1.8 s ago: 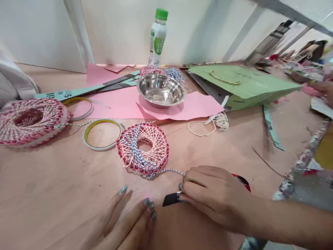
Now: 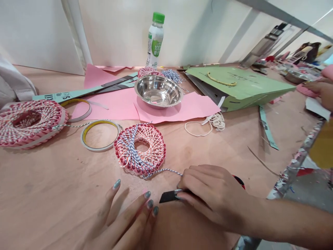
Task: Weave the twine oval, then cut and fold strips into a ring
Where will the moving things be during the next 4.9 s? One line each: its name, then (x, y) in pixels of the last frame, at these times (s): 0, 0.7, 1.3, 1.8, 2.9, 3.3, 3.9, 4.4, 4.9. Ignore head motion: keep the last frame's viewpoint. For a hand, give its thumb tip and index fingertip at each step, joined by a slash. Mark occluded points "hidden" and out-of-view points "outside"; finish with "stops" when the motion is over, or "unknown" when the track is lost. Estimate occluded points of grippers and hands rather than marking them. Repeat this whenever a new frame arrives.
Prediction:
red and black utility knife: (202, 188) (202, 191) (201, 191) (196, 199) (186, 205) (185, 203) (188, 200) (190, 194) (187, 195)
right hand: (178, 189)/(185, 193) (178, 192)/(187, 198) (177, 193)/(186, 196) (180, 199)/(181, 198) (177, 205)/(178, 209) (176, 205)/(177, 208) (180, 206)/(174, 206) (184, 200)/(176, 202) (179, 202)/(172, 201)

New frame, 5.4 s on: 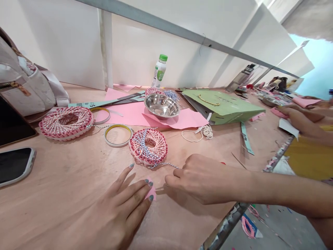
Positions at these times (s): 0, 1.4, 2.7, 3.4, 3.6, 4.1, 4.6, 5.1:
red and black utility knife: (186, 179) (184, 185) (184, 182) (184, 183) (184, 181) (184, 181) (183, 181) (185, 189)
left hand: (144, 218)/(156, 199) (146, 218)/(154, 198) (146, 218)/(156, 198) (146, 216)/(156, 198) (145, 217)/(154, 198) (142, 210)/(155, 202) (144, 211)/(154, 200) (146, 218)/(154, 198)
right hand: (183, 182)/(176, 183) (182, 191)/(177, 189) (180, 187)/(174, 187) (180, 187)/(175, 188) (181, 186)/(177, 186) (178, 185)/(173, 184) (175, 185)/(172, 184) (181, 191)/(177, 191)

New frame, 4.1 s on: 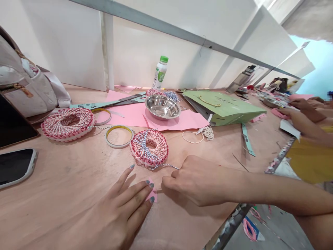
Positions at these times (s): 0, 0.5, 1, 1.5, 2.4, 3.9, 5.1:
red and black utility knife: (185, 183) (184, 182) (186, 191) (186, 197) (185, 195) (185, 192) (185, 199)
left hand: (143, 212)/(156, 204) (145, 213)/(155, 201) (147, 220)/(155, 200) (147, 219)/(155, 203) (143, 218)/(156, 202) (145, 217)/(156, 203) (144, 217)/(149, 205)
right hand: (179, 186)/(174, 185) (176, 187)/(173, 186) (182, 193)/(178, 193) (183, 199)/(177, 199) (180, 197)/(178, 198) (186, 197)/(179, 195) (182, 204)/(175, 203)

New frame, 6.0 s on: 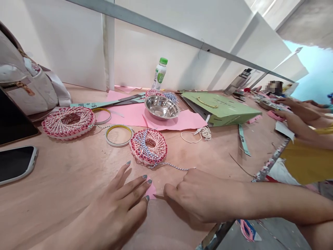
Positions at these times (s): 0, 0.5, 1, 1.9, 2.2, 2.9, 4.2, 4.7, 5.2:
red and black utility knife: (184, 196) (184, 195) (183, 195) (186, 195) (184, 196) (184, 202) (189, 203) (184, 202) (194, 204)
left hand: (144, 212)/(149, 202) (142, 214)/(148, 203) (142, 214)/(148, 202) (143, 218)/(149, 204) (142, 218)/(149, 205) (144, 212)/(148, 201) (140, 218)/(146, 204) (140, 214)/(147, 204) (140, 212)/(148, 205)
right hand: (181, 200)/(175, 198) (181, 199)/(175, 199) (180, 200)/(176, 200) (183, 200)/(177, 196) (181, 200)/(175, 199) (189, 211)/(174, 207) (190, 213)/(182, 206) (184, 210)/(175, 205) (195, 206)/(188, 204)

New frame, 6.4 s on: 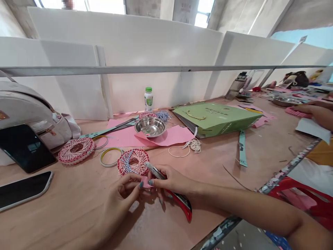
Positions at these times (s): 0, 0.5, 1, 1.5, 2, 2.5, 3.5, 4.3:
small pink paper piece: (146, 183) (147, 187) (146, 190) stops
left hand: (147, 181)/(147, 182) (144, 195)/(147, 192) (140, 190)/(147, 190) (142, 191)/(146, 191) (142, 189)/(144, 193) (141, 189)/(140, 183) (144, 190)/(143, 184) (142, 189)/(144, 192)
right hand: (148, 185)/(150, 182) (148, 189)/(150, 187) (149, 186)/(149, 185) (147, 198)/(148, 184) (148, 197)/(147, 186) (147, 199)/(146, 186) (145, 196)/(148, 184) (148, 195)/(147, 185)

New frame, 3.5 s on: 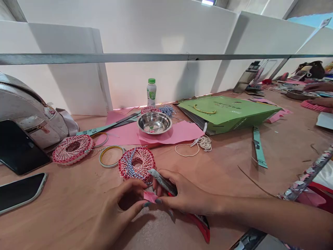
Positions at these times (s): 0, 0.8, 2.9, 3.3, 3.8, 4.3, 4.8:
red and black utility knife: (182, 201) (182, 203) (181, 174) stops
small pink paper piece: (150, 197) (151, 198) hidden (154, 239) (159, 202) (158, 202) (154, 199)
blue and white twine strand: hidden hidden (147, 210) (159, 219) (162, 233) (159, 223) (159, 218)
left hand: (150, 199)/(149, 191) (148, 197)/(150, 200) unknown
right hand: (152, 208)/(155, 191) (155, 205)/(154, 191) (168, 247)/outside (159, 210)/(152, 219) (157, 199)/(162, 195) (157, 202)/(157, 200) (155, 201)/(150, 189)

